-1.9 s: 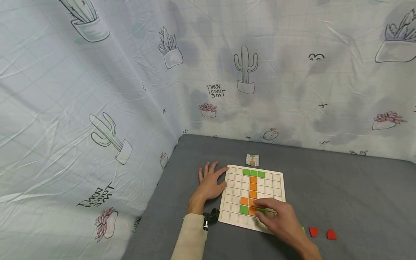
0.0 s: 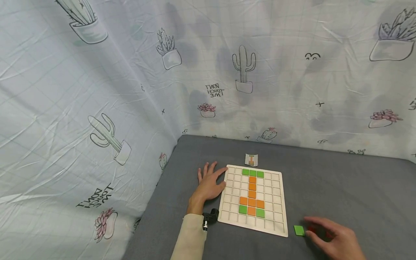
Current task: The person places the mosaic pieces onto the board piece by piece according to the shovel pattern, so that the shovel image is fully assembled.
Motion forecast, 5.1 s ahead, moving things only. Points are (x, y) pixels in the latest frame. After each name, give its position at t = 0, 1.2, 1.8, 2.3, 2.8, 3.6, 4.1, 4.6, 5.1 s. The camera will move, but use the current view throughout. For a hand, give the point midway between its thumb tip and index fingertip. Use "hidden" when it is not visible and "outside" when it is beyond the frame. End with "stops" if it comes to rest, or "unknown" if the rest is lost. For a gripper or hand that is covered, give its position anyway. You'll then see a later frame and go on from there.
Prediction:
green square tile: (299, 230) (299, 230) (299, 230) (299, 227) (299, 222) (284, 212) (271, 208) (261, 210) (257, 213)
right hand: (305, 229) (299, 233) (298, 233) (301, 230) (301, 225) (284, 214) (271, 211) (261, 212) (256, 217)

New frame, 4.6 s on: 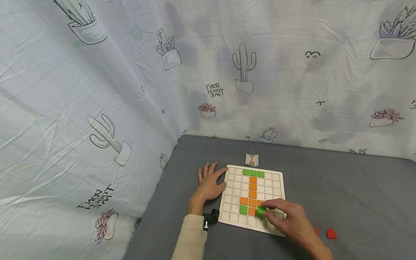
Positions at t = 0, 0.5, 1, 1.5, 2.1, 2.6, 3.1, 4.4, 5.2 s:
green square tile: (262, 210) (257, 213) (255, 217) (254, 220) stops
right hand: (262, 212) (256, 217) (255, 221) (252, 225) (250, 225) (250, 224) (250, 223) (246, 219) (286, 216)

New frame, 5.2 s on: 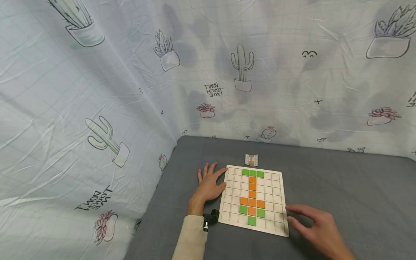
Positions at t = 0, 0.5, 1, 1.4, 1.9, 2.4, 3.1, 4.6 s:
red quarter-circle tile: (331, 232) (331, 232) (331, 232) (331, 232) (331, 232) (330, 232) (328, 231) (287, 208)
right hand: (285, 215) (313, 221) (339, 227) (343, 232) (333, 234) (331, 236) (331, 236) (287, 213)

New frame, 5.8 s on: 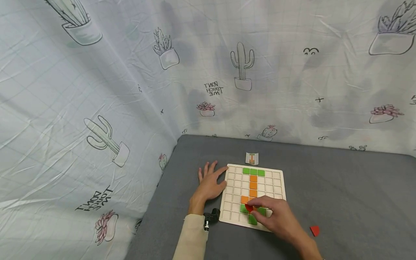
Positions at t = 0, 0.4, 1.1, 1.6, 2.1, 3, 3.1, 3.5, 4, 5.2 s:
red quarter-circle tile: (249, 208) (246, 211) (244, 216) stops
right hand: (249, 212) (244, 215) (241, 221) (240, 223) (240, 223) (259, 213) (264, 212) (286, 215) (308, 223) (330, 233)

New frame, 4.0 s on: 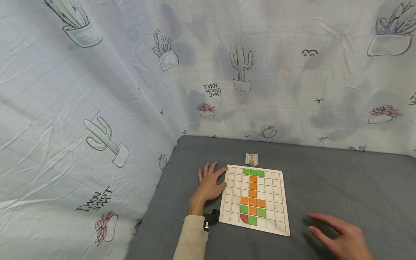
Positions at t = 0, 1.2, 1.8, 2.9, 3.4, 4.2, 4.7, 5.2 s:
red quarter-circle tile: (315, 230) (315, 230) (314, 231) (314, 230) (314, 230) (304, 225) (290, 223) (276, 223)
right hand: (308, 224) (330, 234) (317, 235) (312, 234) (311, 233) (303, 229) (288, 226) (273, 226)

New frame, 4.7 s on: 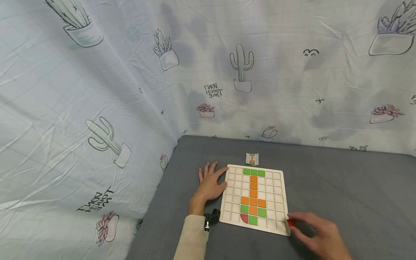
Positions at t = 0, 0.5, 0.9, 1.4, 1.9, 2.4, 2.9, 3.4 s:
red quarter-circle tile: (291, 223) (277, 223) (268, 222) (264, 222) (263, 222) (262, 221) (262, 220) hidden
right hand: (289, 226) (274, 226) (265, 225) (260, 225) (259, 225) (257, 223) (257, 223) unknown

